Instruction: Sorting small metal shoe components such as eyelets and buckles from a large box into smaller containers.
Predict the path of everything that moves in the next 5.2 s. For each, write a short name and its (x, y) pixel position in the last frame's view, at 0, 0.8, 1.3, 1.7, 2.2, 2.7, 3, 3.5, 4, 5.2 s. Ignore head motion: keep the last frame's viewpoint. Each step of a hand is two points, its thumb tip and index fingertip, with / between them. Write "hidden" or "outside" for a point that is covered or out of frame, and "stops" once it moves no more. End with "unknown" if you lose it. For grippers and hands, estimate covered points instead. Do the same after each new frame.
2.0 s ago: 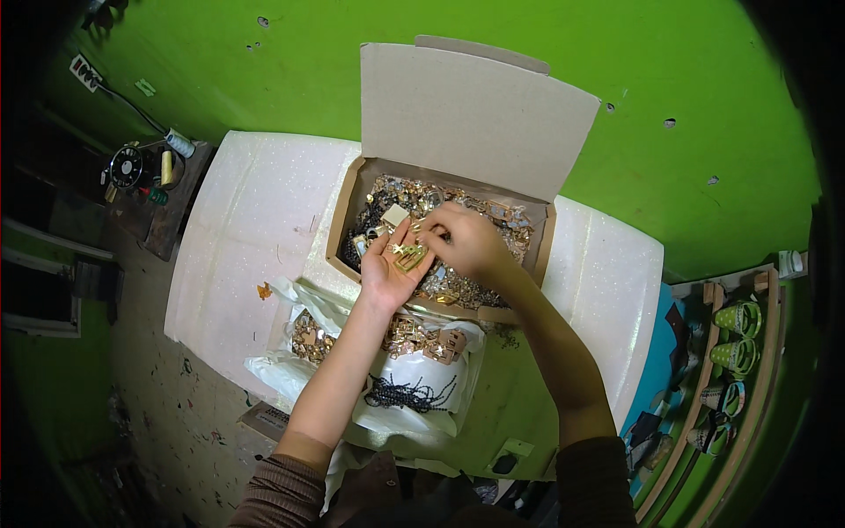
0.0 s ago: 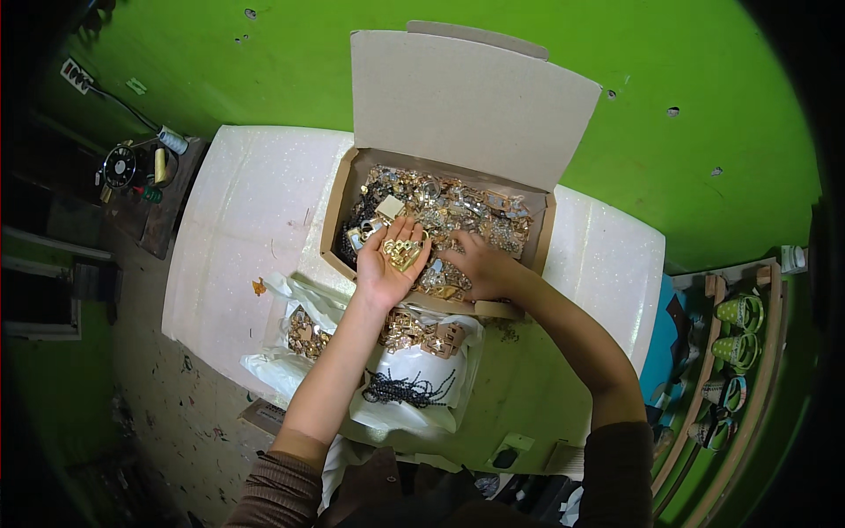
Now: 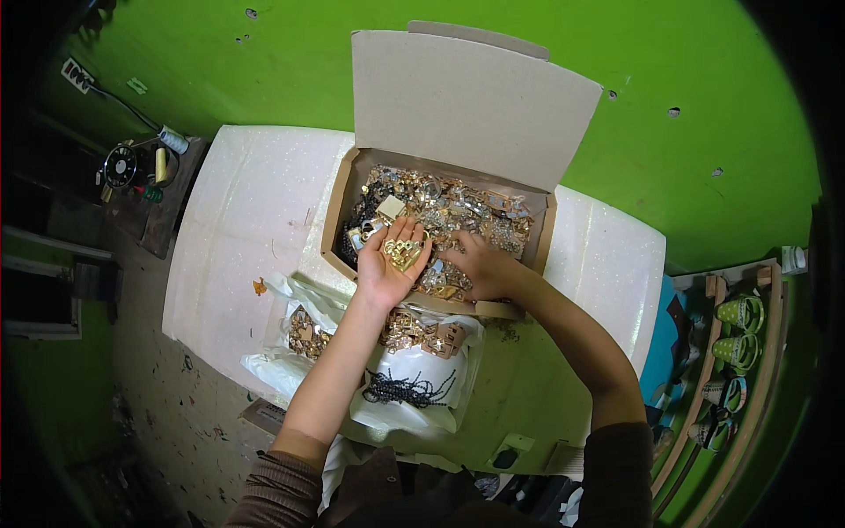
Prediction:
handful of small gold metal fittings: (401, 252) (399, 250) (399, 250) (398, 252) (424, 246) (417, 249) (410, 247) (286, 319) (261, 320) (297, 316)
left hand: (387, 227)/(403, 218) (384, 225)/(401, 215) (385, 225)/(398, 215) (384, 226)/(399, 216) (408, 224)/(431, 219) (403, 223)/(420, 215) (394, 223)/(409, 214) (278, 293)/(284, 289) (257, 295)/(261, 296) (290, 295)/(300, 290)
right hand: (472, 301)/(442, 254) (469, 296)/(443, 256) (468, 294)/(451, 264) (468, 288)/(456, 271) (434, 247)/(421, 229) (426, 227)/(410, 217) (448, 228)/(436, 214) (346, 308)/(338, 291) (307, 337)/(312, 321) (299, 334)/(309, 330)

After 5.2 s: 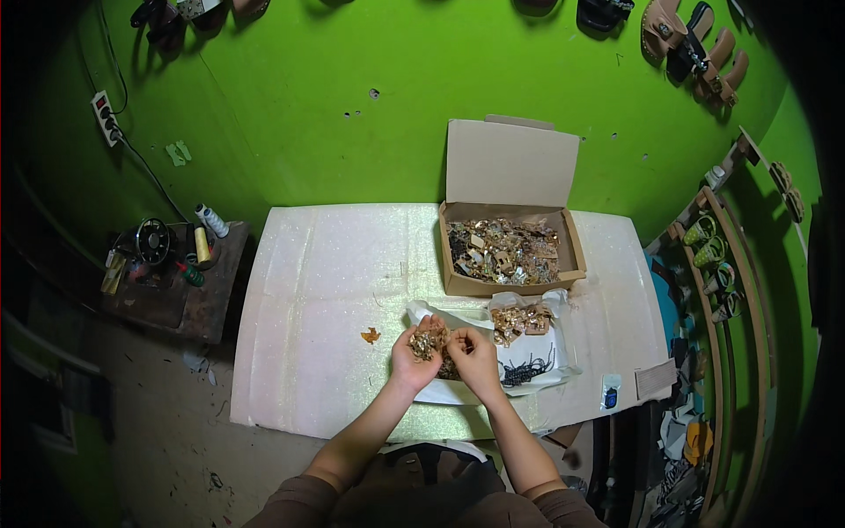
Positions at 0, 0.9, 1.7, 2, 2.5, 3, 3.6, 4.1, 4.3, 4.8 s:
handful of small gold metal fittings: (425, 343) (433, 354) (456, 353) (467, 363) (463, 366) (430, 363) (444, 370) (491, 363) (502, 364) (503, 359)
small gold buckle: hidden (461, 348) (523, 320) (522, 316) hidden hidden hidden hidden hidden hidden
small gold buckle: hidden hidden hidden hidden hidden hidden hidden (529, 333) (557, 316) (542, 306)
left hand: (413, 328)/(426, 318) (425, 339)/(436, 331) (444, 340)/(449, 331) (458, 352)/(461, 341) (453, 352)/(460, 335) (417, 344)/(430, 331) (437, 350)/(451, 336) (487, 347)/(496, 332) (496, 348)/(504, 333) (498, 343)/(504, 327)
right hand: (451, 341)/(453, 339) (471, 353)/(473, 350) (532, 325)/(528, 320) (528, 327)/(522, 318) (489, 350)/(485, 339) (448, 338)/(446, 337) (463, 355)/(465, 347) (530, 333)/(527, 333) (557, 315)/(555, 314) (544, 308)/(546, 307)

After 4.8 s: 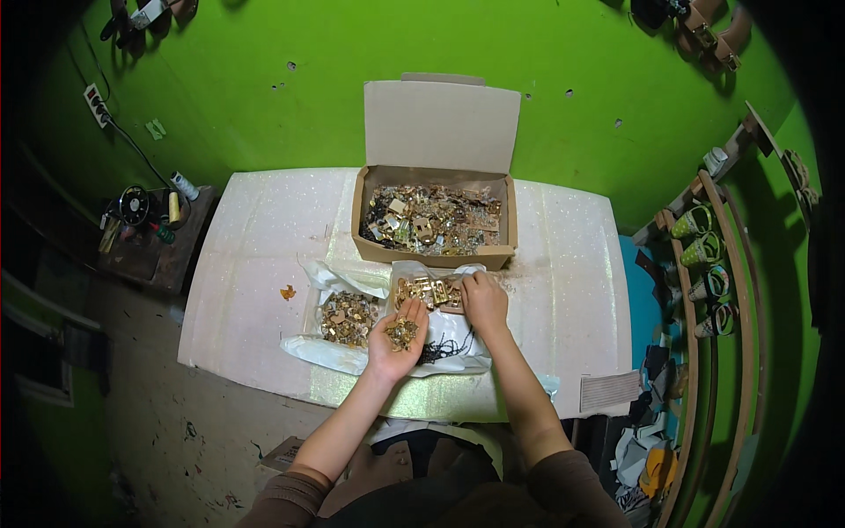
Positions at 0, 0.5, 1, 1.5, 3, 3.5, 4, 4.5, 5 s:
handful of small gold metal fittings: (401, 333) (379, 331) (332, 322) (308, 311) (321, 320) (344, 327) (376, 339) (406, 348) (395, 340)
small gold metal ornament: hidden hidden hidden hidden (323, 309) (349, 316) (396, 317) (437, 310) (450, 316)
left hand: (396, 314)/(408, 298) (375, 311)/(393, 295) (328, 303)/(343, 288) (304, 291)/(323, 279) (317, 303)/(334, 293) (341, 307)/(357, 295) (369, 322)/(379, 311) (400, 328)/(410, 319) (390, 322)/(399, 309)
right hand: (466, 284)/(469, 284) (390, 325)/(394, 315) (349, 308)/(351, 304) (312, 318)/(317, 315) (321, 317)/(324, 312) (351, 322)/(354, 312) (402, 319)/(403, 318) (439, 311)/(439, 306) (463, 309)/(457, 307)

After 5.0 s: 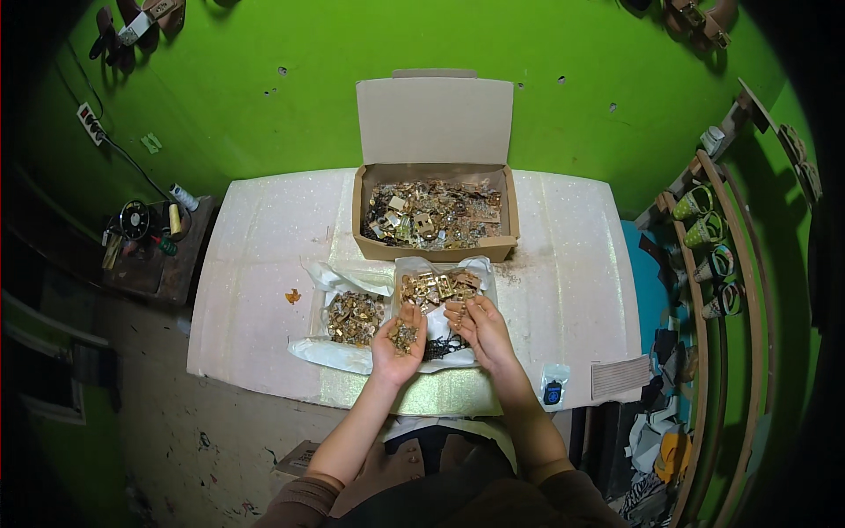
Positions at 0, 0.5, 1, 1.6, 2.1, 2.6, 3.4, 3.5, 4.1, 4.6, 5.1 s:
handful of small gold metal fittings: (403, 337) (400, 333) (371, 330) (377, 329) (343, 321) (320, 323) (332, 326) (334, 322) (336, 328) (331, 327) (353, 311)
small gold metal ornament: (457, 309) (466, 309) (460, 281) hidden hidden hidden hidden hidden hidden hidden hidden
left hand: (397, 318)/(406, 305) (393, 316)/(402, 303) (362, 313)/(368, 298) (370, 311)/(378, 299) (340, 304)/(350, 292) (315, 307)/(333, 289) (332, 303)/(353, 292) (332, 304)/(353, 292) (326, 310)/(344, 294) (321, 309)/(338, 295) (339, 286)/(348, 302)
right hand: (469, 302)/(463, 300) (474, 314)/(467, 300) (477, 299)/(466, 279) (432, 338)/(435, 339) (412, 326)/(411, 322) (343, 314)/(338, 308) (331, 313)/(341, 312) (338, 311)/(345, 312) (339, 341)/(347, 334) (366, 305)/(365, 303) (368, 301)/(357, 300)

